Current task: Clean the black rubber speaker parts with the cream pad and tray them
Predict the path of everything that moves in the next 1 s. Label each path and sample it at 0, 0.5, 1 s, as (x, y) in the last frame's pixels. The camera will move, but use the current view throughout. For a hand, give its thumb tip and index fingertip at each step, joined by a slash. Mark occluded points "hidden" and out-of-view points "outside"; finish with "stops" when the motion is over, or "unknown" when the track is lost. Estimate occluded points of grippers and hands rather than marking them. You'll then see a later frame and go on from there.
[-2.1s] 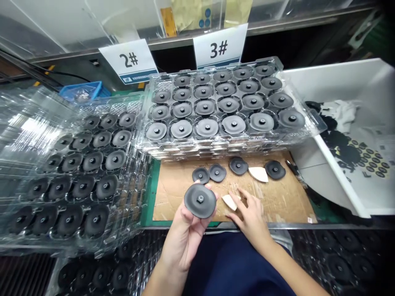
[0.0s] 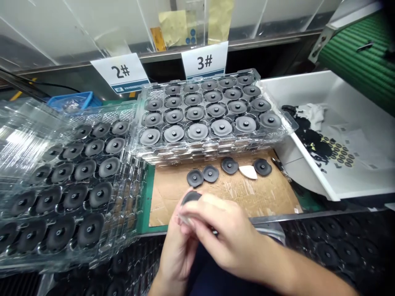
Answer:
black rubber speaker part: (191, 200) (202, 220) (200, 242)
cream triangular pad: (186, 219) (215, 211) hidden
left hand: (190, 217)/(187, 192) (193, 237)/(198, 197) (183, 241)/(203, 203)
right hand: (198, 215)/(185, 212) (219, 219)/(204, 215) (201, 220)/(183, 222)

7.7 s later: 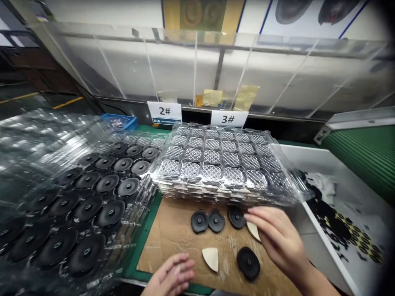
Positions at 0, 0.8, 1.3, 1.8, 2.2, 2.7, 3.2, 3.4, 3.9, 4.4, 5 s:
black rubber speaker part: (248, 263) (233, 272) (195, 279) (189, 264) (189, 274) (209, 286) outside outside (240, 261) (226, 252) (210, 277)
cream triangular pad: (211, 258) (211, 258) (210, 258) (211, 242) (184, 243) outside outside (236, 246) (234, 256) (234, 266) (204, 244)
left hand: (177, 256)/(183, 251) (234, 286)/(242, 273) (201, 295)/(193, 252) (181, 278)/(186, 245) (198, 278)/(198, 244) outside/(217, 249) (233, 281)/(246, 289) (246, 280)/(259, 278) (243, 246)/(243, 229) (230, 246)/(227, 230) (220, 278)/(209, 237)
right hand: (258, 226)/(247, 214) (246, 259)/(223, 247) (213, 264)/(208, 251) (211, 254)/(204, 242) (204, 282)/(191, 267) outside outside (252, 246)/(240, 238) (239, 266)/(233, 247) (246, 267)/(238, 255) (229, 284)/(215, 262)

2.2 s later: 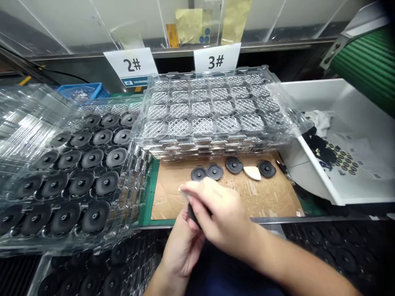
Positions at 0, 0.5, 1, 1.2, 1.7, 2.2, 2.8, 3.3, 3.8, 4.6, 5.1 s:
black rubber speaker part: (193, 214) (212, 218) (231, 228) (239, 232) (238, 196) (225, 192) (211, 212) (202, 212) (213, 207) (210, 202) (206, 206)
cream triangular pad: (185, 193) (221, 236) (213, 237) (234, 187) (234, 196) (234, 202) (203, 190) (207, 231) (233, 207) (222, 220) (202, 189)
left hand: (199, 214)/(197, 191) (220, 223)/(215, 190) (232, 210)/(244, 213) (243, 207)/(256, 203) (240, 182)/(240, 171) (228, 185)/(224, 175) (219, 210)/(206, 182) (214, 225)/(200, 184) (223, 215)/(206, 182) (222, 205)/(208, 179) (212, 201)/(203, 180)
right hand: (202, 215)/(188, 207) (234, 226)/(219, 223) (248, 226)/(229, 224) (248, 182)/(237, 178) (238, 201)/(232, 189) (244, 200)/(236, 193) (226, 211)/(210, 198) (219, 217)/(204, 202) (250, 217)/(236, 204) (246, 205)/(234, 195) (231, 199)/(215, 191)

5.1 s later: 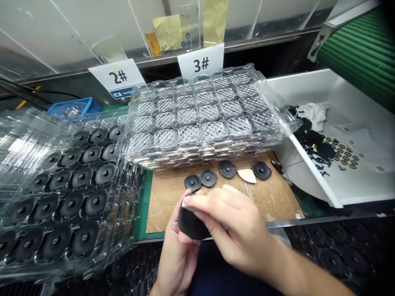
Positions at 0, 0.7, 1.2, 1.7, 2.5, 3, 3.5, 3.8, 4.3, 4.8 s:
black rubber speaker part: (193, 221) (197, 214) (196, 229) (195, 233) (202, 237) (206, 239) (192, 219) (186, 210) (186, 218) (192, 228)
cream triangular pad: (188, 203) (220, 205) (206, 251) (226, 202) (217, 209) (208, 217) (215, 217) (217, 217) (190, 241) (188, 213)
left hand: (192, 220)/(187, 195) (188, 220)/(187, 193) (198, 231)/(197, 204) (182, 233)/(199, 207) (199, 231)/(206, 211) (199, 236)/(212, 224) unknown
right hand: (206, 221)/(189, 214) (223, 209)/(211, 197) (211, 246)/(195, 243) (228, 202)/(219, 195) (215, 228)/(196, 230) (210, 225)/(191, 226) (201, 225)/(184, 227) (221, 208)/(214, 206) (188, 231)/(172, 228) (207, 225)/(189, 225)

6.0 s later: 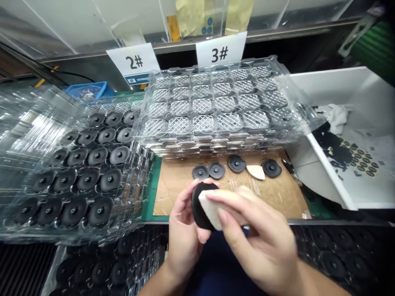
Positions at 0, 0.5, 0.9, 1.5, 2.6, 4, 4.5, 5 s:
black rubber speaker part: (204, 206) (211, 208) (209, 197) (219, 218) (230, 241) (208, 230) (205, 228) (204, 217)
cream triangular pad: (211, 209) (240, 201) (241, 199) (243, 196) (204, 215) (201, 214) (202, 212) (233, 223)
left hand: (211, 224)/(195, 183) (211, 217)/(201, 185) (206, 212)/(205, 185) (198, 218)/(218, 194) (222, 222)/(226, 199) (207, 222)/(212, 203) (205, 220)/(209, 200) (203, 222)/(208, 194)
right hand: (231, 219)/(218, 201) (247, 206)/(235, 188) (217, 223)/(199, 207) (246, 193)/(237, 185) (240, 222)/(218, 222) (225, 223)/(205, 228) (225, 220)/(205, 225) (233, 211)/(223, 220)

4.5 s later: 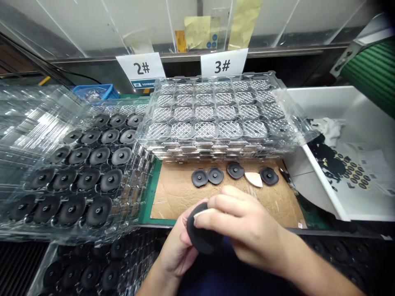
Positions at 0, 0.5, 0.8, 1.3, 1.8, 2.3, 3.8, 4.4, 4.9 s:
black rubber speaker part: (204, 229) (204, 219) (213, 214) (211, 209) (232, 218) (232, 227) outside outside hidden
cream triangular pad: (201, 215) (230, 228) (245, 210) (241, 210) (230, 205) stops
left hand: (203, 223)/(208, 204) (201, 224)/(207, 198) (212, 220)/(213, 197) (192, 213)/(210, 192) (240, 242)/(207, 185) (238, 251)/(207, 186) unknown
right hand: (222, 222)/(203, 227) (230, 215)/(221, 224) (244, 206)/(236, 202) (243, 203)/(235, 204) (241, 203)/(232, 202) (240, 235)/(235, 230) outside outside outside

